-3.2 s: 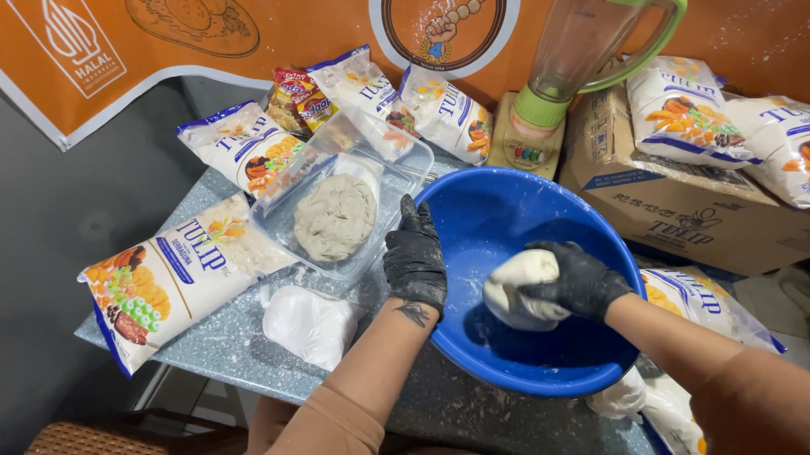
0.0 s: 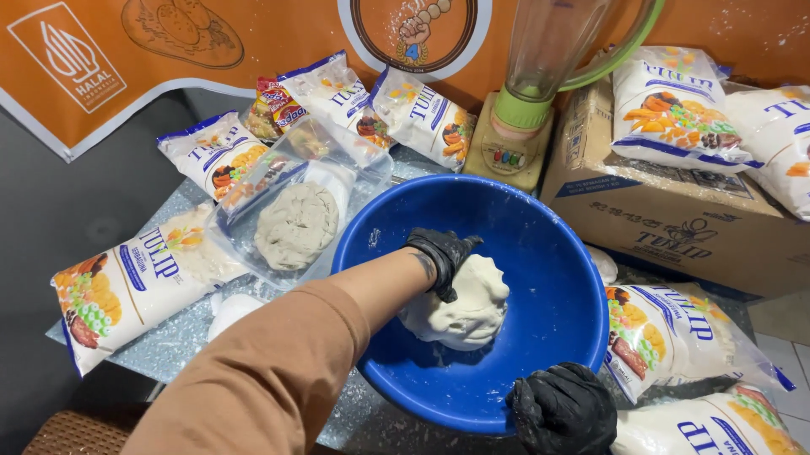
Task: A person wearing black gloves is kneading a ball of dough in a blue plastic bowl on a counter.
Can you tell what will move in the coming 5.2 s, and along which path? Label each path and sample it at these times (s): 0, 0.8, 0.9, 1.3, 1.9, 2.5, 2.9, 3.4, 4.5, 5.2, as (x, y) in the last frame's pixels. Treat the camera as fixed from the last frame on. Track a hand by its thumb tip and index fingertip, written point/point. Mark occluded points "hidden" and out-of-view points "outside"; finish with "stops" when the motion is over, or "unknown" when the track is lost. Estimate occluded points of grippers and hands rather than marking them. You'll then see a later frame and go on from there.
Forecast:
left hand: (452, 304)/(480, 237) (461, 215)/(498, 205) (440, 190)/(507, 212) (496, 255)/(498, 219) (486, 232)/(506, 228) (505, 277)/(495, 248) (499, 313)/(491, 282) (467, 338)/(475, 308) (440, 279)/(430, 259) (391, 258)/(418, 276)
right hand: (522, 383)/(521, 402) (488, 365)/(490, 335) (481, 350)/(488, 308) (458, 326)/(456, 314) (434, 371)/(424, 349) (504, 359)/(503, 368) (514, 344)/(512, 388) (517, 339)/(507, 363) (516, 344)/(504, 368) (517, 343)/(510, 371)

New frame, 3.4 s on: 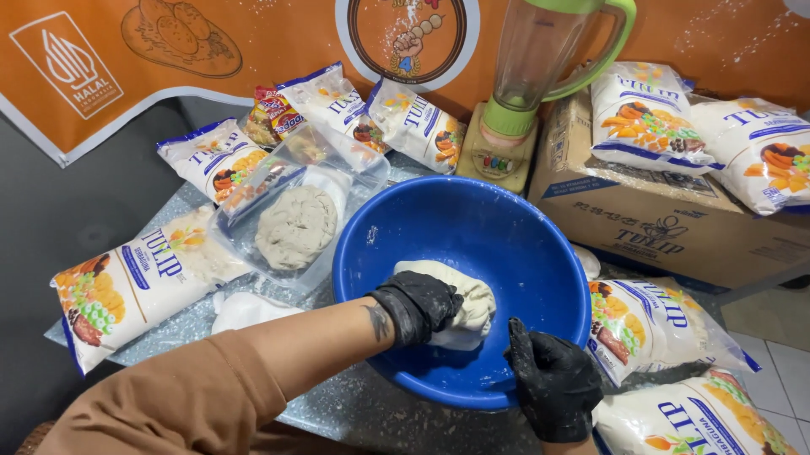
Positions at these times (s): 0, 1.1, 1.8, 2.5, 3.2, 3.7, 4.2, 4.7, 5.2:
large white dough ball: (448, 303) (449, 304) (451, 301) (451, 301) (449, 304) (456, 293) (460, 292) (455, 291) (448, 298)
small piece of dough: hidden hidden hidden hidden hidden hidden hidden (488, 219) (477, 197)
left hand: (466, 328)/(473, 301) (437, 277)/(427, 259) (389, 258)/(415, 276) (421, 239)/(425, 215) (416, 241)/(407, 219) (413, 214)/(407, 213) (412, 218)/(407, 216) (414, 222)/(412, 221) (405, 178)/(439, 189)
right hand: (514, 325)/(505, 349) (513, 329)/(503, 353) (514, 328)/(508, 356) (506, 323)/(499, 336) (411, 294)/(401, 264) (437, 263)/(437, 233) (465, 251)/(466, 230) (480, 227)/(477, 214) (476, 192)/(475, 174)

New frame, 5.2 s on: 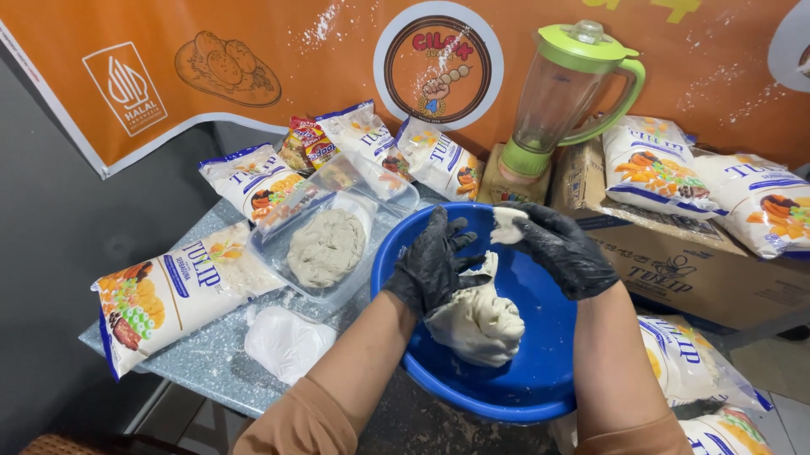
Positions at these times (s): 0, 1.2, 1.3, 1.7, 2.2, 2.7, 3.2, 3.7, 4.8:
small piece of dough: (508, 226) hidden hidden (461, 243) (510, 232) (527, 247) (535, 233) hidden (511, 229)
left hand: (438, 207)/(465, 219) (422, 216)/(447, 248) (415, 216)/(441, 246) (419, 202)/(464, 218) (416, 207)/(444, 231) (408, 210)/(446, 213) (413, 214)/(451, 217) (418, 219)/(455, 221) (432, 224)/(457, 219)
right hand: (508, 222)/(505, 206) (464, 235)/(465, 217) (466, 233)/(465, 218) (445, 234)/(444, 217) (512, 212)/(499, 206) (538, 196)/(514, 233) (528, 206)/(512, 206) (542, 200)/(526, 256) (529, 211)/(514, 212)

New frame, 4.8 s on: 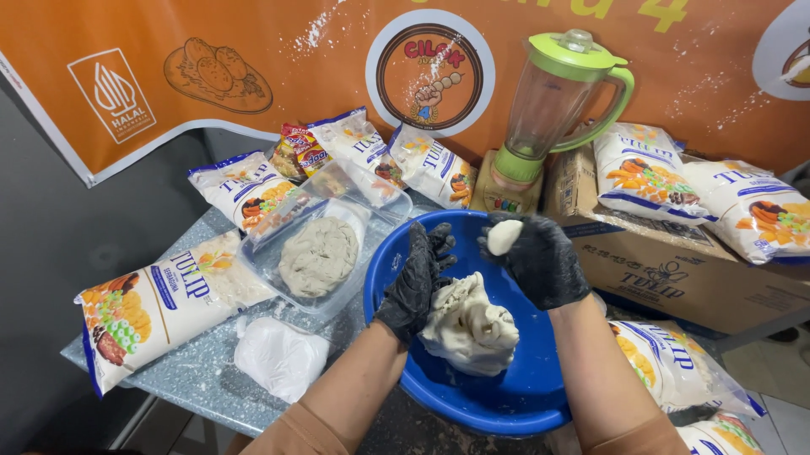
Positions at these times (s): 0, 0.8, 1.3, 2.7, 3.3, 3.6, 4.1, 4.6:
small piece of dough: (504, 236) (464, 247) (471, 240) (472, 259) (459, 256) (472, 247) (484, 234) (464, 247)
left hand: (425, 232)/(450, 227) (481, 254)/(469, 240) (473, 243)/(459, 225) (473, 255)/(464, 248) (460, 238)/(451, 226) (467, 252)/(456, 242) (457, 244)/(453, 235) (468, 250)/(461, 237)
right hand: (521, 219)/(507, 219) (467, 250)/(473, 233) (478, 244)/(479, 231) (472, 248)/(475, 227) (467, 265)/(472, 247) (475, 255)/(482, 238) (478, 237)/(490, 227) (474, 249)/(476, 237)

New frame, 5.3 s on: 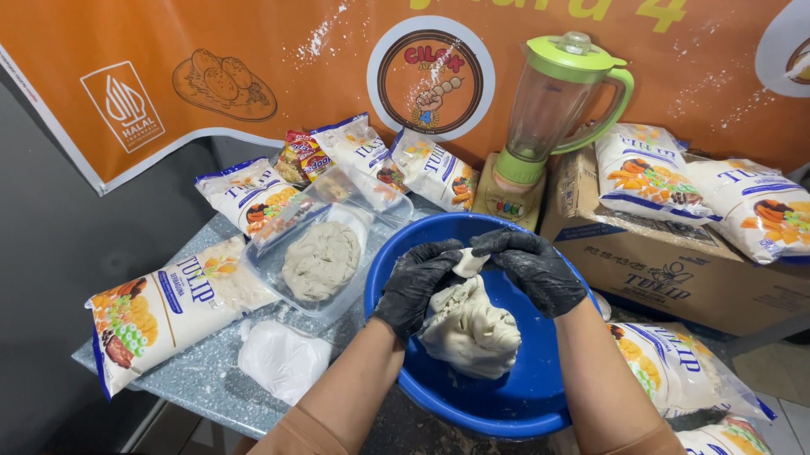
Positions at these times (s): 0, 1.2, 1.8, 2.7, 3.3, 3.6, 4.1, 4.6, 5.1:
small piece of dough: (470, 262) (464, 252) (471, 258) (473, 256) (472, 245) (468, 253) (469, 257) (461, 253) (459, 253)
right hand: (488, 253)/(478, 240) (459, 270)/(468, 240) (485, 252)/(485, 234) (487, 243)/(493, 230) (461, 261)/(468, 229) (462, 265)/(468, 240) (474, 250)/(477, 241) (479, 246)/(476, 231) (451, 268)/(458, 236)

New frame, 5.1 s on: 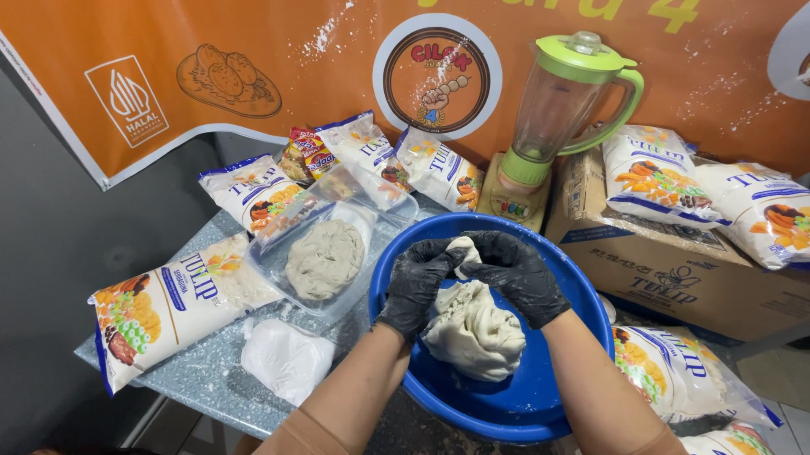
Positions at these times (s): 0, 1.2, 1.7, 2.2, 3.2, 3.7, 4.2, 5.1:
large white dough ball: (475, 334) (475, 334) (475, 331) (469, 333) (474, 345) (476, 345) (475, 344) (498, 359)
blue plastic bowl: (491, 325) (491, 325) (491, 325) (485, 322) (465, 315) (477, 329) (482, 328) (480, 322)
small piece of dough: (464, 254) (479, 251) (479, 314) hidden hidden hidden hidden hidden
left hand: (463, 246)/(458, 244) (473, 267)/(465, 246) (472, 295)/(452, 253) (431, 255)/(430, 238) (433, 262)/(430, 244) (438, 264)/(428, 245) (433, 254)/(421, 246) (434, 249)/(421, 242)
right hand: (456, 269)/(464, 237) (476, 260)/(479, 234) (479, 301)/(476, 288) (464, 285)/(466, 263) (417, 300)/(434, 288) (428, 289)/(439, 274) (437, 290)/(448, 278) (506, 372)/(514, 355)

